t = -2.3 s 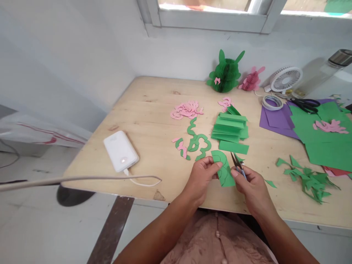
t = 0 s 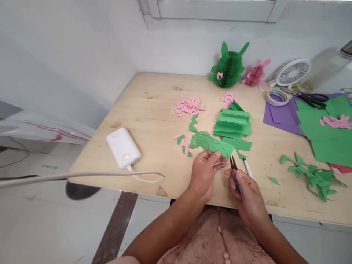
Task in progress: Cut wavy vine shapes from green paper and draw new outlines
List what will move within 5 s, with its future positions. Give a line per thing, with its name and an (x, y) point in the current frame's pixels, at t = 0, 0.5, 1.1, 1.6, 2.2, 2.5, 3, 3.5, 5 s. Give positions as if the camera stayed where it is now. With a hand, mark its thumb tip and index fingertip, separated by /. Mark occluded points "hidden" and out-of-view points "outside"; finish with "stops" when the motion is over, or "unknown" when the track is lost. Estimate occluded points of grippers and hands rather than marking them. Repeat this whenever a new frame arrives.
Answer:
small thread snips: (235, 175) (233, 170) (232, 169) stops
right hand: (236, 170)/(229, 180) (233, 167)/(227, 174) stops

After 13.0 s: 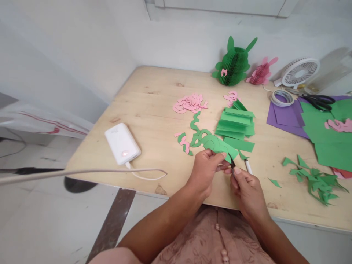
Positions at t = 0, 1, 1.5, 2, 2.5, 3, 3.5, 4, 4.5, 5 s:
right hand: (234, 167)/(227, 175) (235, 169)/(229, 177) (236, 169)/(237, 187) (236, 168)/(237, 186) (236, 168)/(238, 187) (235, 170)/(227, 177) (235, 169)/(229, 181) (234, 170)/(226, 177) stops

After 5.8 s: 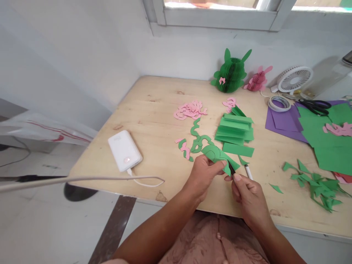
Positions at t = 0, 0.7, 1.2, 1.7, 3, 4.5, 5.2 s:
small thread snips: (233, 172) (233, 175) (234, 179) (233, 177) (235, 181) (236, 176) (235, 174)
left hand: (230, 162)/(228, 163) (230, 164)/(230, 165) (231, 166)/(230, 168) (232, 166)/(230, 168) (227, 163)/(226, 164) (231, 169)/(230, 170) (231, 169)/(231, 167)

